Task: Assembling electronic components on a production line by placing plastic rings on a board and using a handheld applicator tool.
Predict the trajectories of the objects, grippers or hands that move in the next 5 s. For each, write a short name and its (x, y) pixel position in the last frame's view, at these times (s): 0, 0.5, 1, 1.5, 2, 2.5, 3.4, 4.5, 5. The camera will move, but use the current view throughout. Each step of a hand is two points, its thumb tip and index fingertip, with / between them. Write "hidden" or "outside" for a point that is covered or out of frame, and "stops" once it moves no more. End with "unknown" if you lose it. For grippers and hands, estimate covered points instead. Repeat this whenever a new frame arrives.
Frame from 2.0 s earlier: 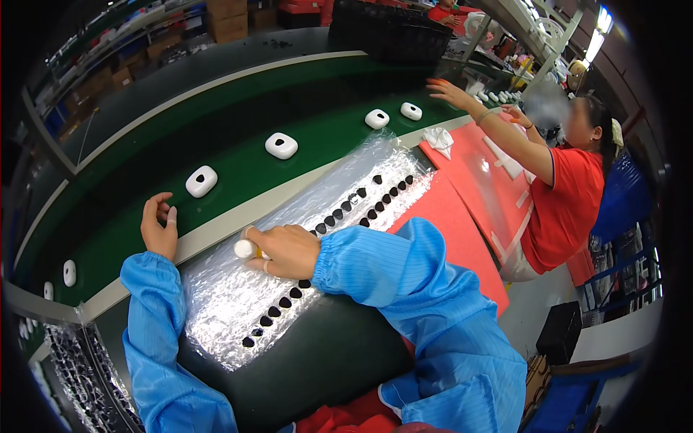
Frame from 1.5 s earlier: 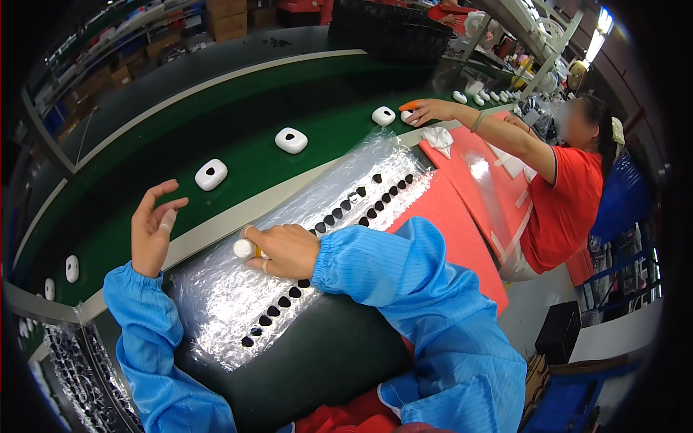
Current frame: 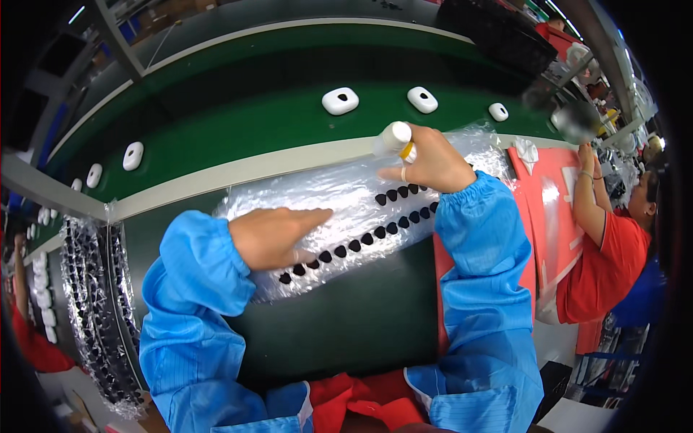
small mallet with white wrapped head: (397, 140) (387, 147) (384, 145) (371, 161) (362, 163) (373, 145) (391, 168) (386, 143) hidden
white earbud case: (133, 156) (133, 156) (177, 117) (333, 178) (320, 177) (322, 171) (267, 116) stops
white earbud case: (94, 175) (94, 175) (94, 175) (94, 175) (94, 175) (94, 175) (94, 175) (347, 146) (347, 179)
left hand: (308, 263)/(329, 211) (255, 161)/(256, 131) (189, 130)/(175, 112) (347, 209)/(346, 153) (346, 201)/(339, 154) (336, 194)/(330, 153) (224, 111)/(200, 101) (336, 183)/(332, 128) (355, 211)/(348, 156)
right hand: (382, 175)/(388, 144) (383, 175)/(382, 157) (365, 170)/(368, 151) (358, 179)/(358, 149) (349, 184)/(359, 135) (356, 170)/(363, 130) (391, 187)/(393, 171) (363, 174)/(363, 143) unknown

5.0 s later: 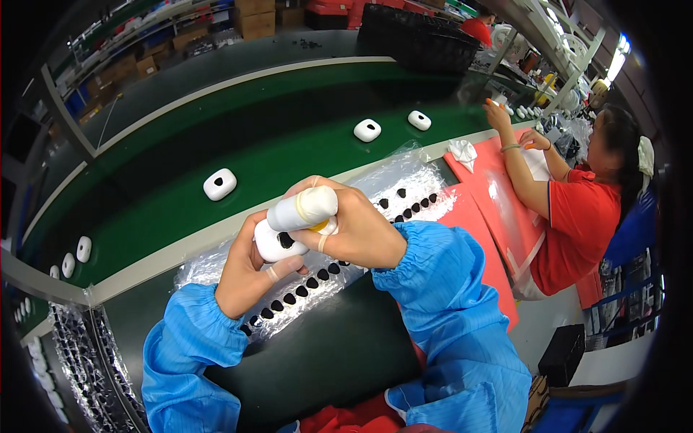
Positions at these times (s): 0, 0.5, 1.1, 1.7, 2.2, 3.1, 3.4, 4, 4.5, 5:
small mallet with white wrapped head: hidden hidden (302, 210) (312, 201) (300, 218) (326, 194) (330, 192) (323, 187) (301, 221) (282, 241)
white earbud case: (278, 240) (276, 236) (275, 238) (259, 241) (248, 246) (191, 194) (223, 180) stops
white earbud case: (83, 249) (83, 249) (83, 249) (83, 249) (83, 249) (83, 249) (117, 237) (204, 212) (218, 260) (211, 261)
left hand: (301, 261)/(285, 213) (300, 258)/(286, 212) (299, 259)/(282, 213) (302, 255)/(285, 209) (296, 253)/(281, 211) (214, 194)/(195, 182) (144, 202)/(118, 193) (238, 221)/(218, 185) (299, 263)/(284, 217) (284, 253)/(274, 219)

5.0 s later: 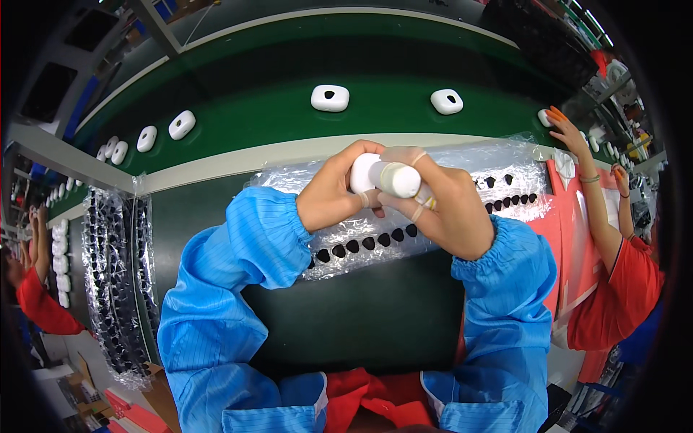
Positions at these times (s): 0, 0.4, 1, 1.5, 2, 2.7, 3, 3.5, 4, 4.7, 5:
small mallet with white wrapped head: (397, 181) (470, 145) (445, 159) (446, 151) (418, 174) (481, 164) (457, 163) (470, 151) (444, 178) (409, 194) (481, 161)
white earbud case: (367, 175) (301, 111) (332, 97) stops
white earbud case: (182, 124) (182, 124) (202, 113) (397, 169) (381, 180) (325, 127) (269, 110) (331, 104) stops
white earbud case: (146, 139) (146, 139) (146, 139) (146, 139) (146, 139) (146, 139) (146, 139) (206, 109) (406, 192) (378, 187) (307, 115)
left hand: (394, 194)/(393, 154) (322, 123)/(306, 98) (207, 119)/(190, 105) (392, 197)/(392, 142) (400, 207)/(403, 156) (338, 138)/(332, 110) (269, 103)/(254, 90) (231, 111)/(213, 98) (408, 224)/(415, 166) (393, 215)/(401, 169) (315, 127)/(299, 102)
right hand: (394, 201)/(396, 161) (442, 160)/(453, 129) (452, 181)/(458, 159) (421, 177)/(426, 146) (407, 190)/(412, 156) (454, 182)/(462, 161) (452, 187)/(465, 171) (451, 174)/(456, 152) (423, 196)/(429, 166) (405, 217)/(407, 177) (461, 180)/(471, 160)

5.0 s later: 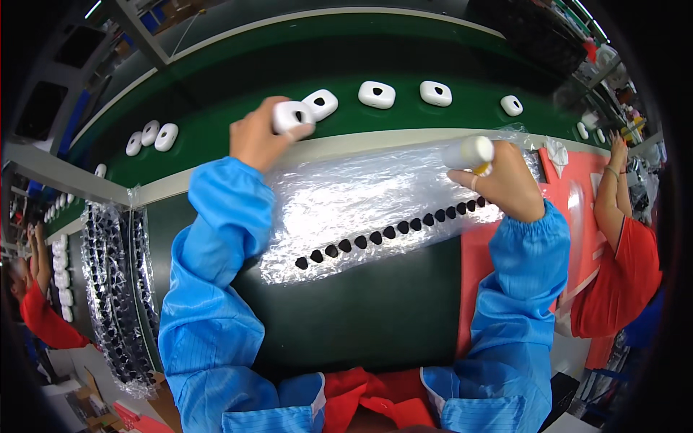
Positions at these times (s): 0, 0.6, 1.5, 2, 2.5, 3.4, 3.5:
small mallet with white wrapped head: (471, 154) (458, 146) (420, 182) (411, 175) (475, 150) (433, 178) (428, 179)
white earbud case: (292, 118) (397, 99) stops
white earbud case: (167, 136) (179, 130) (374, 183) (364, 178) (343, 104) stops
white earbud case: (149, 132) (149, 132) (149, 132) (149, 132) (149, 132) (380, 188) (381, 190)
left hand: (303, 129)/(286, 105) (192, 132)/(165, 128) (397, 216)/(399, 160) (382, 200)/(377, 160) (243, 102)/(220, 91) (395, 220)/(398, 162) (396, 222)/(398, 164)
right hand: (452, 174)/(461, 153) (448, 165)/(453, 146) (404, 196)/(411, 171) (401, 198)/(402, 157) (458, 165)/(466, 150) (407, 196)/(410, 155) (407, 198)/(408, 159)

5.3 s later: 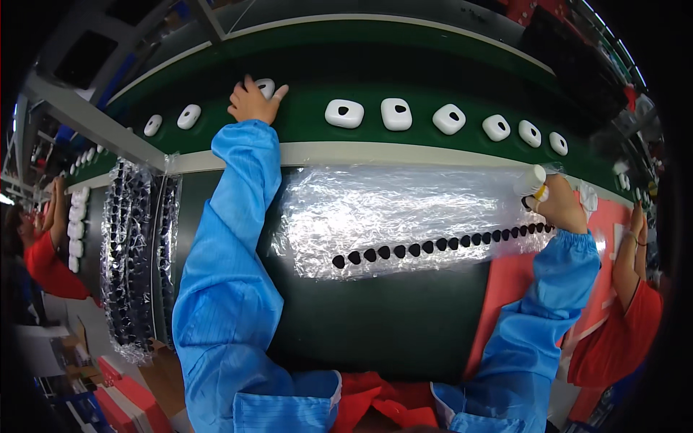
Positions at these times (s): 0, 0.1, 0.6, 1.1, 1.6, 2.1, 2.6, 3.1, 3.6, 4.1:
small mallet with white wrapped head: (532, 182) (531, 176) (492, 192) (474, 203) (464, 198) (551, 176) (556, 161) (473, 202) (464, 201) (481, 188)
white earbud case: (263, 89) (268, 86) (469, 194) (452, 198) (436, 192) (347, 109) (386, 123) stops
white earbud case: (188, 116) (188, 116) (188, 116) (188, 116) (188, 116) (188, 116) (241, 101) (450, 202) (429, 197) (419, 181)
left hand: (289, 89)/(258, 77) (281, 90)/(255, 79) (444, 226)/(458, 173) (446, 232)/(458, 180) (438, 220)/(447, 179) (330, 115)/(311, 95) (249, 103)/(227, 94) (446, 236)/(454, 185) (442, 228)/(449, 181) (432, 206)/(434, 166)
right hand: (529, 204)/(531, 189) (525, 195)/(529, 178) (469, 209)/(476, 175) (457, 219)/(464, 185) (457, 215)/(464, 183) (543, 200)/(551, 190) (542, 177)/(549, 168) (454, 217)/(460, 185) (447, 214)/(459, 176) (457, 203)/(475, 162)

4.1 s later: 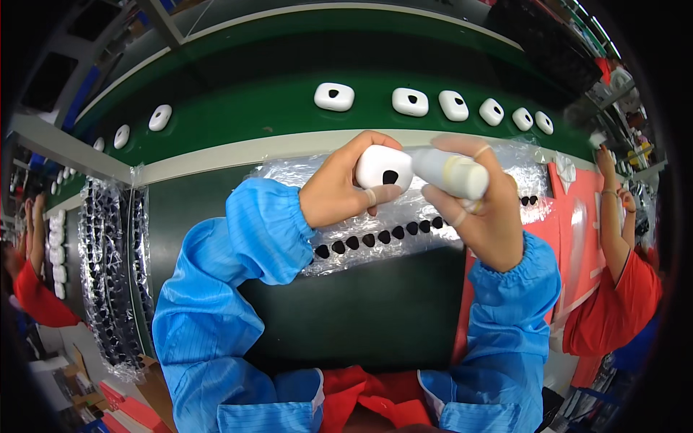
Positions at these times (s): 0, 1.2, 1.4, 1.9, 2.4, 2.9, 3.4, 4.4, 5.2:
small mallet with white wrapped head: (450, 173) (406, 251) (362, 311) (350, 327) stops
white earbud case: (384, 170) (317, 83) stops
clear film strip with black pieces: (140, 254) (142, 251) (142, 251) (140, 181) (211, 304) (278, 327) (269, 338) (533, 279) (527, 426)
left hand: (400, 196)/(398, 153) (161, 200)/(152, 183) (132, 229)/(127, 219) (153, 183)/(147, 179) (246, 217)/(234, 206) (285, 253)/(277, 234) (280, 257)/(278, 238) (53, 315)/(44, 290) (510, 220)/(509, 173)
right hand: (425, 191)/(442, 145) (423, 262)/(405, 235) (382, 314)/(365, 292) (367, 321)/(356, 292) (310, 277)/(299, 199) (347, 219)/(330, 175) (336, 209)/(326, 196) unknown

